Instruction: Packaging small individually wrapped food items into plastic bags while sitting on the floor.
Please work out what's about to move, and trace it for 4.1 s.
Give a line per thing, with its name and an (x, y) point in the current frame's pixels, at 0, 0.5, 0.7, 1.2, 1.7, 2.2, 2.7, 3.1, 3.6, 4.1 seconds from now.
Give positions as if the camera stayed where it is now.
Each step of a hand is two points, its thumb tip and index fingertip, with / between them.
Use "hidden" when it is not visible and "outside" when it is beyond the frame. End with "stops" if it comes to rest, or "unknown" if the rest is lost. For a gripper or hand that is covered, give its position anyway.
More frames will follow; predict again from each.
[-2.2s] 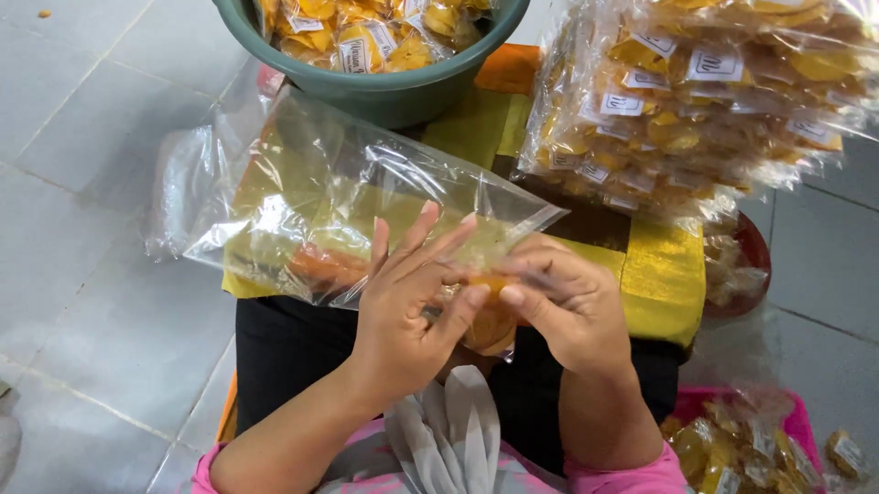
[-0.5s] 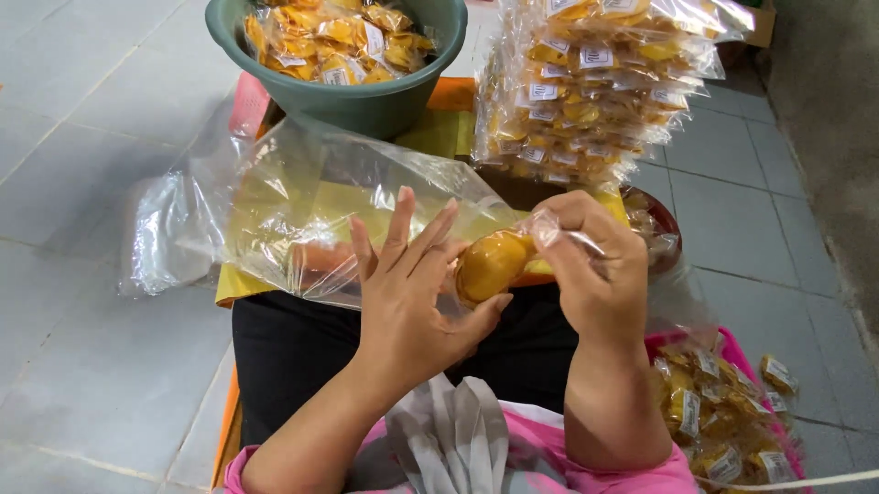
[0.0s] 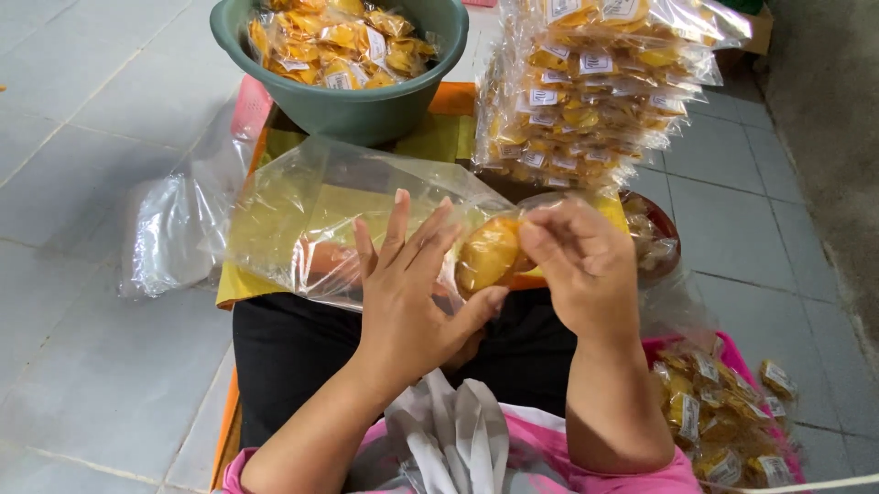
large clear plastic bag: (354, 220) (351, 217) (355, 227) (365, 233) (359, 250) (367, 232) (371, 231) (367, 208) (455, 217) (480, 222)
small packet of yellow chips: (489, 254) (491, 254) (504, 253) (510, 262) (491, 286) (490, 285) (503, 320) (484, 253) (532, 242) (536, 241)
stack of empty clear plastic bags: (174, 231) (174, 231) (174, 231) (174, 231) (174, 231) (174, 231) (174, 231) (174, 231) (174, 231) (197, 215)
left hand: (498, 292)/(461, 231) (491, 290)/(463, 238) (477, 281)/(466, 271) (454, 272)/(464, 294) (520, 315)/(464, 228) (511, 329)/(500, 268) (504, 363)/(505, 275) (456, 306)/(470, 239) (214, 219)/(177, 204) (200, 254)/(202, 257)
right hand: (529, 234)/(529, 223) (555, 229)/(527, 229) (558, 219)/(548, 222) (586, 211)/(569, 213) (514, 232)/(505, 218) (557, 283)/(543, 223) (530, 295)/(529, 287) (520, 246)/(510, 222) (534, 226)/(532, 217) (537, 225)/(538, 222)

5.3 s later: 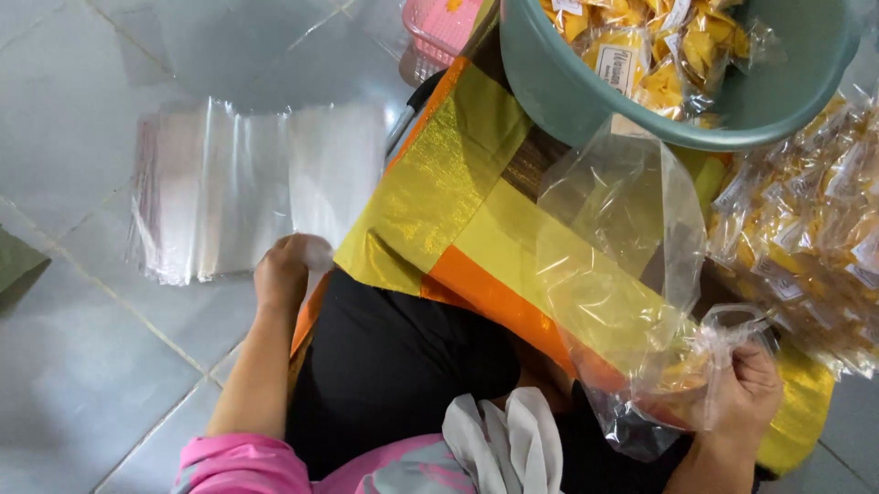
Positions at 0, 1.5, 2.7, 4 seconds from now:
large clear plastic bag: (625, 281) (601, 287) (548, 290) (551, 321)
small packet of yellow chips: (698, 373) (732, 365) (796, 476) (697, 433)
left hand: (300, 248)/(315, 245) (405, 311)/(340, 271) (559, 306)/(531, 234) (579, 217)/(546, 166)
right hand: (714, 347)/(718, 348) (758, 348)/(772, 354) (790, 454)/(786, 428) (684, 407)/(666, 357)

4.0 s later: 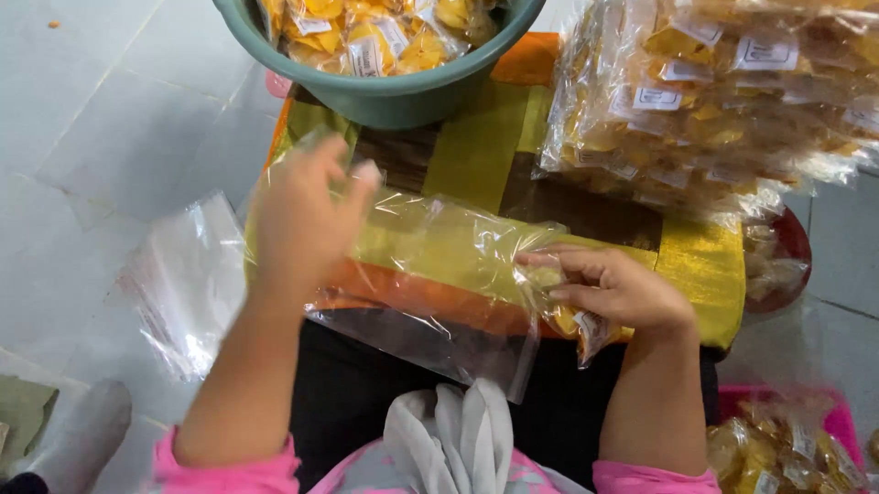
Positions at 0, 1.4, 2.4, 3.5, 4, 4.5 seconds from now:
large clear plastic bag: (405, 274) (384, 250) (374, 248) stops
small packet of yellow chips: (574, 318) (555, 301) (495, 253) (482, 257) (491, 274) (497, 267)
left hand: (369, 178)/(338, 150) (489, 257)/(463, 188) (497, 260)/(490, 261) (481, 256)/(474, 250) (485, 262)/(485, 260) (490, 270)/(491, 259)
right hand: (556, 300)/(522, 263) (548, 273)/(529, 235) (499, 262)/(499, 239) (486, 292)/(484, 242) (507, 254)/(506, 250) (494, 253)/(498, 240)

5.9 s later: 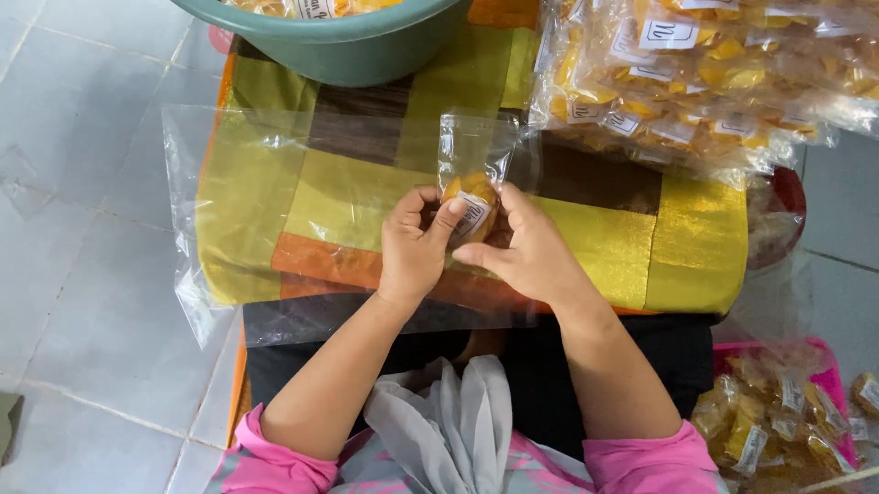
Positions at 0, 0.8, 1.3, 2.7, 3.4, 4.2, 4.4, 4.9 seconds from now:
small packet of yellow chips: (470, 206) (473, 226) (473, 236) (468, 253) (459, 258) (460, 260) (457, 264) (463, 259)
left hand: (465, 199)/(458, 204) (452, 200)/(459, 201) (461, 208)/(461, 207) (455, 230)/(465, 224) (468, 242)/(456, 227) (469, 240)/(464, 236) (468, 244)/(463, 239) (460, 233)/(468, 245)
right hand: (453, 255)/(465, 196) (493, 213)/(491, 205) (495, 205)/(494, 212) (482, 207)/(489, 182) (468, 224)/(472, 215) (477, 211)/(482, 189) (498, 195)/(502, 191) (467, 218)/(476, 196)

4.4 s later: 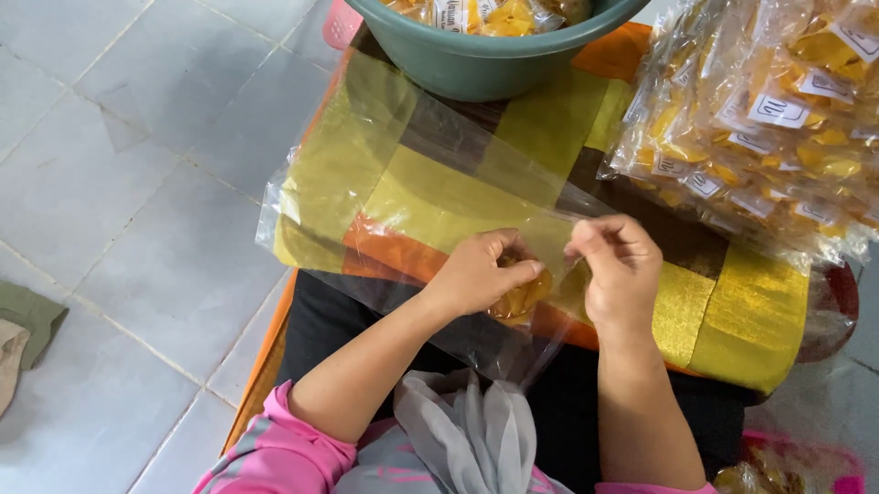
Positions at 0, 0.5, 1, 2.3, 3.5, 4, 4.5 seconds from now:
small packet of yellow chips: (519, 288) (528, 284) (524, 292) (518, 256) (517, 284) (513, 273) (593, 233)
left hand: (536, 271)/(529, 267) (532, 258)/(535, 272) (538, 271)/(535, 277) (512, 250)/(507, 239) (489, 247)/(506, 249) (493, 252)/(502, 235) (546, 296)/(534, 257)
right hand: (574, 232)/(578, 229) (540, 247)/(553, 229) (580, 224)/(581, 226) (519, 271)/(531, 247) (550, 267)/(537, 265) (507, 320)/(515, 254) (607, 243)/(616, 220)

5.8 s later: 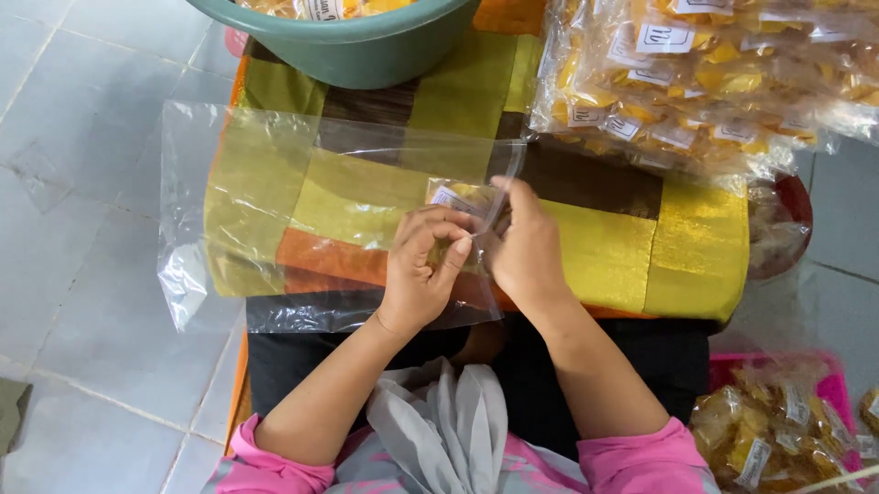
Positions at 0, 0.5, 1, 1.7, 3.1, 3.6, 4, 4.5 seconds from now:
large clear plastic bag: (336, 220) (317, 210) (412, 245) (427, 193) (479, 200) (464, 204) (415, 207) (413, 197)
small packet of yellow chips: (460, 206) (387, 178) (471, 208) (341, 79) (333, 88) stops
small labelled packet of yellow chips: (321, 10) (321, 10) (321, 10) (321, 10) (321, 10) (321, 10) outside outside
left hand: (468, 236)/(465, 239) (476, 250)/(472, 249) (455, 240)/(420, 182) (423, 225)/(372, 149) (418, 182)/(378, 126) (520, 266)/(524, 189) (540, 265)/(533, 193) (443, 136)/(430, 91)
right hand: (479, 220)/(493, 188) (435, 244)/(416, 200) (502, 299)/(499, 227) (394, 198)/(375, 135) (520, 231)/(498, 188) (779, 5)/outside outside outside

